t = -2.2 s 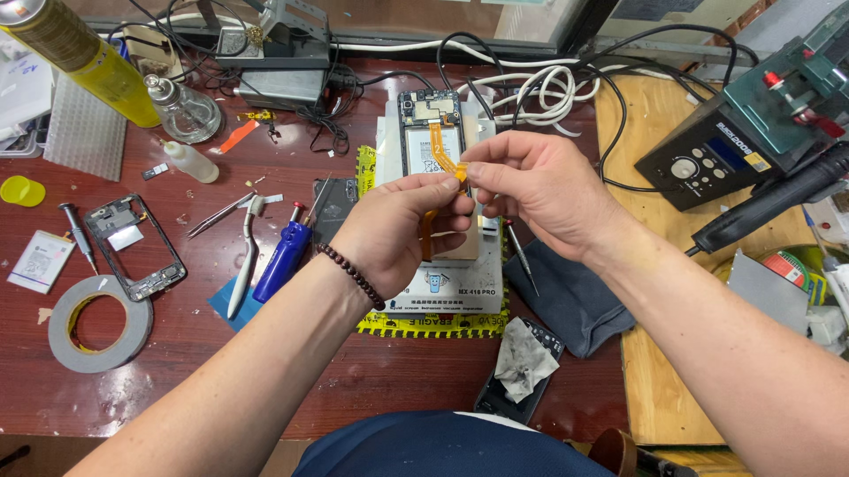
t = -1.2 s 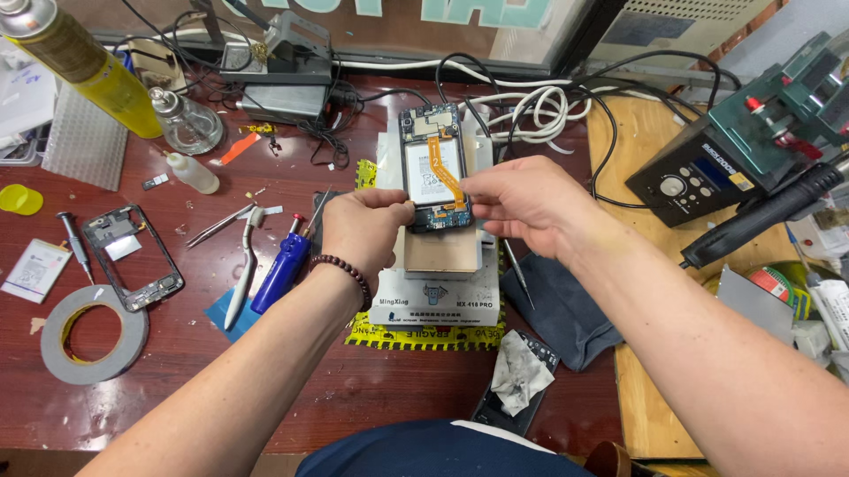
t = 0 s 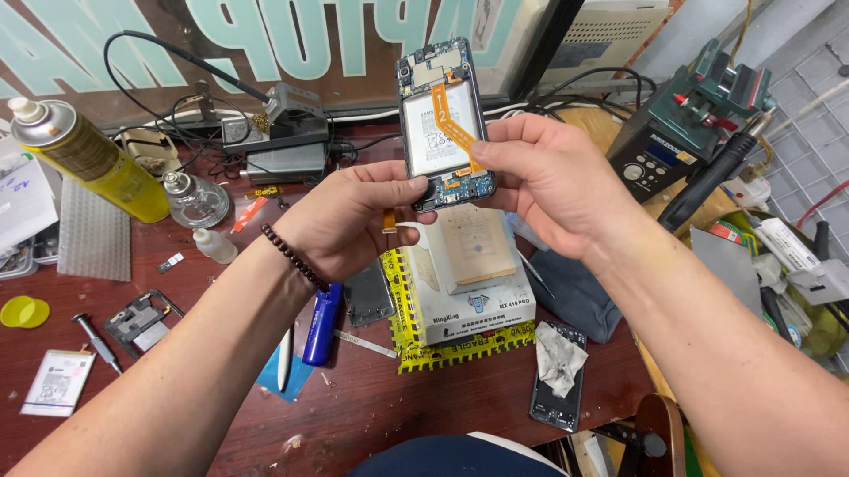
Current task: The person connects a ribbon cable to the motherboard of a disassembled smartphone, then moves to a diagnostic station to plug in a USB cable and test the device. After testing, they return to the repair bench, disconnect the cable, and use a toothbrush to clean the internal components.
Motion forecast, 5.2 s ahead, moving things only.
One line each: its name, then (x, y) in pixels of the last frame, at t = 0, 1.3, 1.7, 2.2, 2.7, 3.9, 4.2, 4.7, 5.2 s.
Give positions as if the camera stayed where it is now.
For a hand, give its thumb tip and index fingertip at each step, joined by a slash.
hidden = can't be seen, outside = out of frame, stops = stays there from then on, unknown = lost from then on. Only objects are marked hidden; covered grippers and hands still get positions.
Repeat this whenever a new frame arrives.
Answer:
opened smartphone with exposed battery and board: (444, 125) (454, 110) (454, 116) (453, 121) (447, 147) (27, 231) outside outside outside
loose orange ribbon cable: (390, 220) hidden hidden hidden hidden (67, 317) (20, 333) outside outside
white toothbrush: (287, 347) (287, 347) (287, 347) (287, 347) (287, 347) (287, 347) (293, 327) (198, 214) outside
left hand: (419, 182)/(435, 180) (446, 164)/(460, 154) (444, 164)/(459, 156) (446, 169)/(458, 159) (446, 177)/(458, 163) (95, 265)/(89, 224) (47, 274)/(43, 230) outside outside
right hand: (484, 145)/(478, 138) (498, 142)/(494, 132) (497, 141)/(490, 134) (494, 146)/(485, 140) (490, 168)/(481, 164) (315, 269)/(315, 265) (298, 305)/(310, 292) (256, 189)/(267, 193) (96, 124)/(80, 92)

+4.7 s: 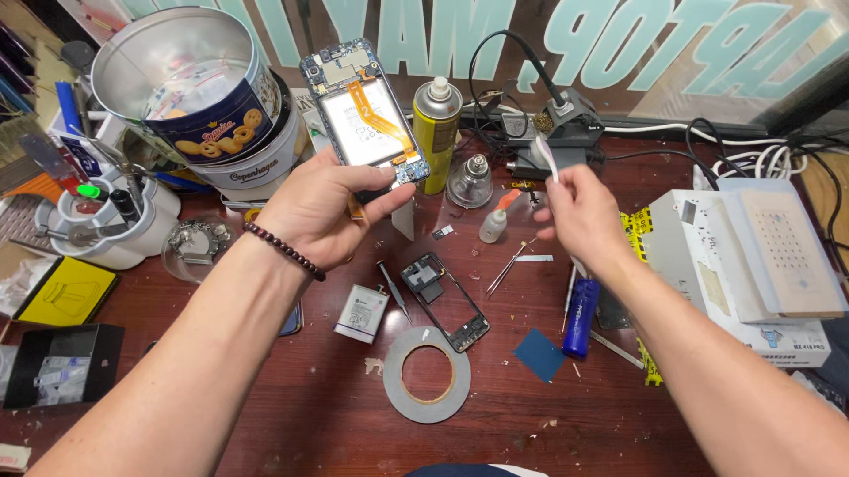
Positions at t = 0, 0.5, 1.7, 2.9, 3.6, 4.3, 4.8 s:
opened smartphone with exposed battery and board: (363, 118) (355, 111) (375, 104) (415, 128) (446, 141) (604, 180) (792, 204)
loose orange ribbon cable: (356, 209) (350, 198) hidden (411, 220) hidden hidden hidden
white toothbrush: (560, 199) (473, 110) (476, 106) (521, 107) (527, 65) (671, 114) outside
left hand: (387, 168)/(393, 132) (384, 159)/(394, 125) (432, 169)/(411, 134) (439, 175)/(440, 141) (462, 204)/(460, 162) (581, 235)/(592, 210) (723, 211)/(717, 224)
right hand: (551, 183)/(550, 188) (464, 106)/(452, 78) (447, 149)/(452, 111) (470, 138)/(454, 116) (467, 110)/(463, 73) (609, 131)/(616, 109) (777, 186)/(766, 187)

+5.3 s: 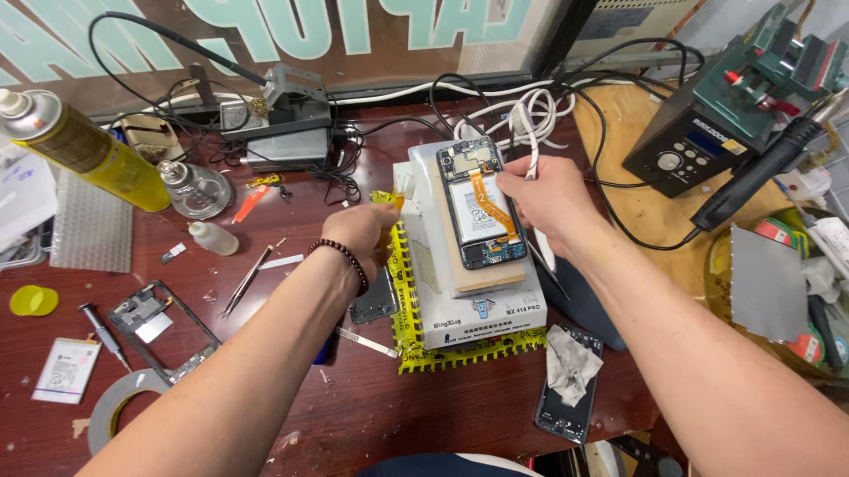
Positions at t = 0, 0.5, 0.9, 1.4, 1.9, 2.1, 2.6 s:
loose orange ribbon cable: (389, 212) (424, 248) (423, 249) (423, 249) (423, 249) (423, 249) hidden
white toothbrush: (535, 179) (543, 187) (571, 136) (330, 232) (349, 244) stops
left hand: (397, 209)/(400, 205) (420, 243)/(411, 239) (410, 155)/(411, 157) (290, 226)/(280, 215) (334, 215)/(324, 207) (440, 192)/(428, 172) (468, 204)/(456, 171)
right hand: (499, 178)/(500, 179) (529, 173)/(527, 180) (549, 120)/(542, 125) (478, 159)/(468, 135) (486, 173)/(475, 134) (483, 168)/(467, 133) (479, 176)/(455, 148)

